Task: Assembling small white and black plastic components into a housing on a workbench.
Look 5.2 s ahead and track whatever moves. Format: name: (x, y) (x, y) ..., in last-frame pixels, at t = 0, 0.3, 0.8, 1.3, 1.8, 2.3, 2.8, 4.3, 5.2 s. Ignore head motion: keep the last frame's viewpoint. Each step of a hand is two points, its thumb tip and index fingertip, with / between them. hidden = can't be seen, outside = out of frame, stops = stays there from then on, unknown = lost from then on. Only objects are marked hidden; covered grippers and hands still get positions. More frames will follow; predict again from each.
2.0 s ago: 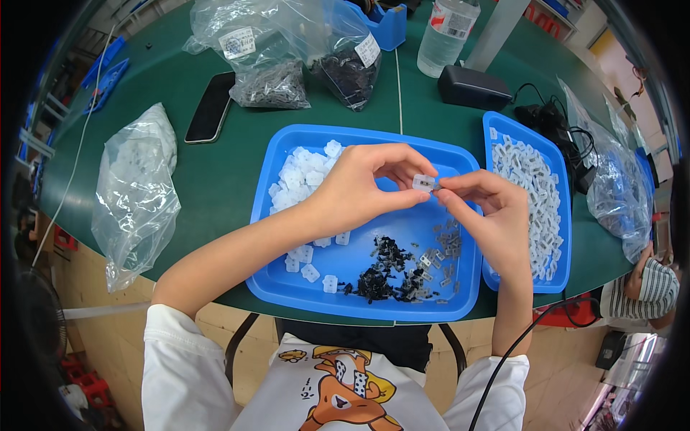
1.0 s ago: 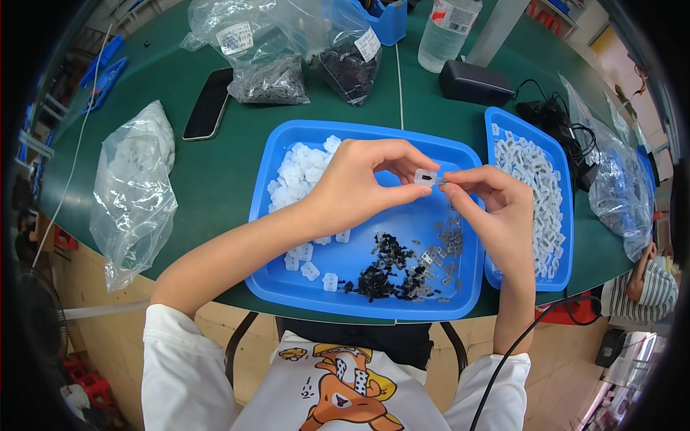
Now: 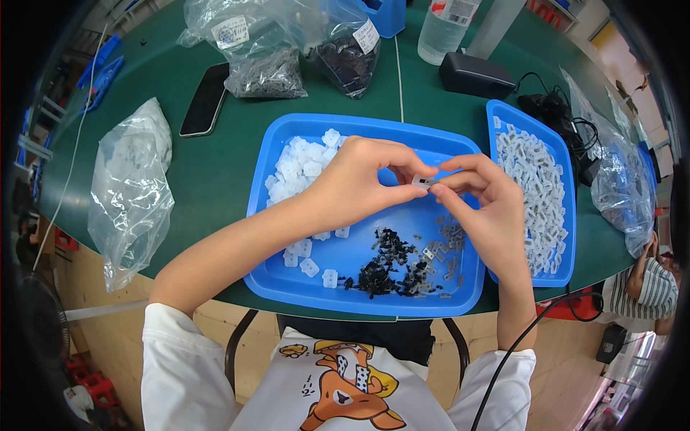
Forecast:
white plastic housing: (423, 183) (418, 187) (414, 191) (412, 193) (423, 174) (424, 175) hidden hidden hidden
white plastic housing: hidden hidden hidden hidden hidden hidden hidden (378, 187) (424, 173)
left hand: (419, 195)/(428, 173) (418, 196)/(427, 179) (415, 200)/(423, 184) (411, 199)/(419, 184) (424, 190)/(430, 166) (426, 194)/(427, 166) (386, 188)/(387, 167) (371, 187)/(371, 177) (414, 172)/(424, 165)
right hand: (439, 190)/(444, 169) (436, 193)/(438, 167) (433, 199)/(428, 159) (431, 200)/(425, 154) (444, 188)/(444, 150) (445, 183)/(446, 157) (514, 163)/(514, 147) (410, 238)/(407, 232) (447, 187)/(443, 171)

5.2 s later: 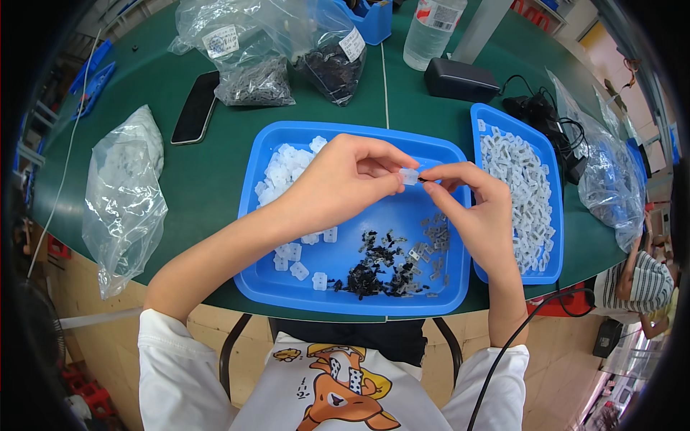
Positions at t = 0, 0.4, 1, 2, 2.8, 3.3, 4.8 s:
white plastic housing: (409, 177) (410, 178) (412, 176) (421, 178) (415, 183) (417, 198) (413, 191)
small black plastic insert: (422, 180) (423, 180) (424, 178) (421, 183) (416, 185) hidden (413, 193)
left hand: (399, 176)/(409, 169) (404, 178)/(411, 169) (410, 178)/(415, 169) (412, 188)/(414, 170) (411, 194)/(415, 177) (405, 206)/(407, 197) (411, 196)/(417, 185)
right hand: (432, 190)/(428, 174) (431, 188)/(425, 172) (429, 187)/(430, 174) (428, 191)/(428, 174) (426, 191)/(435, 174) (415, 207)/(426, 201) (431, 212)/(430, 203)

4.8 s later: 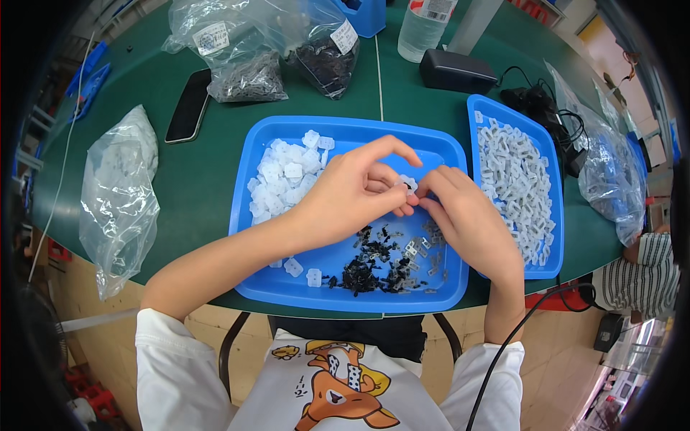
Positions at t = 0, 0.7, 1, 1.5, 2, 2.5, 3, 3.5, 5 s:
white plastic housing: (408, 184) (403, 169) (408, 170) (409, 171) (409, 176) (402, 166) (402, 173) (402, 176) hidden
small black plastic insert: (408, 186) (404, 169) (409, 170) (410, 171) (409, 176) (402, 166) (402, 173) (402, 176) hidden
small metal clip: hidden (427, 169) (425, 173) (424, 172) (420, 174) (415, 165) (414, 172) (410, 175) hidden
left hand: (406, 190)/(412, 178) (406, 186)/(409, 162) (407, 190)/(410, 161) (408, 191)/(411, 161) (406, 193)/(411, 165) (404, 183)/(405, 157) (403, 190)/(404, 164) (401, 191)/(406, 165) (343, 181)/(350, 169)
right hand: (427, 206)/(426, 197) (437, 178)/(436, 164) (432, 179)/(432, 167) (432, 175)/(433, 166) (425, 179)/(426, 172) (437, 167)/(426, 168) (429, 172)/(422, 186) (426, 176)/(421, 192) (420, 200)/(422, 190)

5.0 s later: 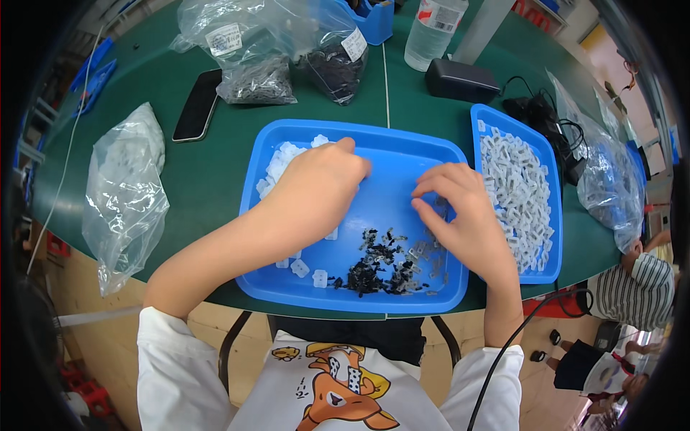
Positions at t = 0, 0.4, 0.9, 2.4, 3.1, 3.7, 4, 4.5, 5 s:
white plastic housing: hidden hidden (386, 186) (417, 178) (417, 179) (420, 187) (412, 193) (403, 180) (403, 183)
small black plastic insert: hidden hidden hidden (419, 178) (418, 182) (421, 191) (413, 195) (406, 181) (408, 178)
left hand: (351, 185)/(358, 174) (349, 189)/(356, 183) (379, 185)/(381, 180) (417, 192)/(421, 171) (415, 189)/(423, 173) (417, 198)/(415, 179) (411, 199)/(395, 182) (404, 187)/(397, 175) (401, 188)/(394, 180)
right hand: (425, 205)/(427, 196) (414, 244)/(407, 234) (426, 194)/(422, 187) (426, 186)/(427, 174) (422, 187)/(425, 177) (421, 197)/(428, 189) (416, 201)/(420, 194) (455, 179)/(452, 170) (444, 228)/(440, 222)

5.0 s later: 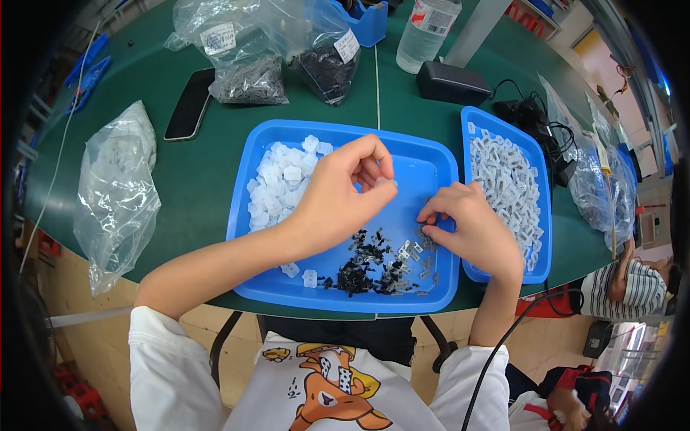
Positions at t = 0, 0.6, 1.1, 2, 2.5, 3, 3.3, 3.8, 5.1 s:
white plastic housing: (392, 183) (399, 176) (401, 177) (406, 183) (406, 188) (406, 187) (412, 186) (413, 192) (408, 189)
small black plastic insert: (397, 178) (400, 175) (402, 177) (407, 183) (408, 188) (408, 186) (413, 186) (413, 192) (409, 189)
left hand: (390, 188)/(383, 180) (404, 194)/(396, 171) (403, 195)/(404, 168) (403, 197)/(413, 172) (405, 202)/(414, 178) (403, 201)/(414, 175) (408, 203)/(419, 172) (406, 208)/(419, 180) (406, 205)/(419, 163)
right hand: (433, 228)/(429, 223) (424, 197)/(428, 188) (430, 194)/(423, 170) (427, 187)/(429, 179) (422, 191)/(425, 183) (421, 190)/(421, 179) (434, 188)/(424, 180) (435, 190)/(424, 183) (421, 187)/(423, 187)

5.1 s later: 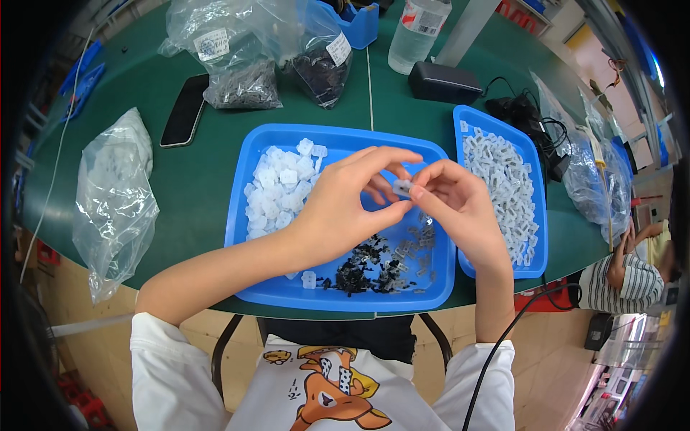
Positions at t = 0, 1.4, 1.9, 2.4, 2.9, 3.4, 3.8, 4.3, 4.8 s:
white plastic housing: hidden hidden hidden hidden hidden hidden (354, 179) (365, 172) (372, 171)
left hand: (401, 204)/(412, 163) (379, 212)/(384, 202) (382, 212)/(386, 202) (383, 214)/(387, 204) (314, 167)/(335, 161) (321, 177)/(335, 164) (347, 182)/(354, 168) (353, 182)/(366, 160) (365, 186)/(369, 160)
right hand: (415, 186)/(417, 186) (475, 210)/(475, 175) (515, 175)/(511, 154) (447, 214)/(438, 197) (401, 202)/(397, 192) (387, 222)/(383, 212) (380, 232)/(378, 224) (397, 188)/(384, 179) (403, 183)/(399, 171)

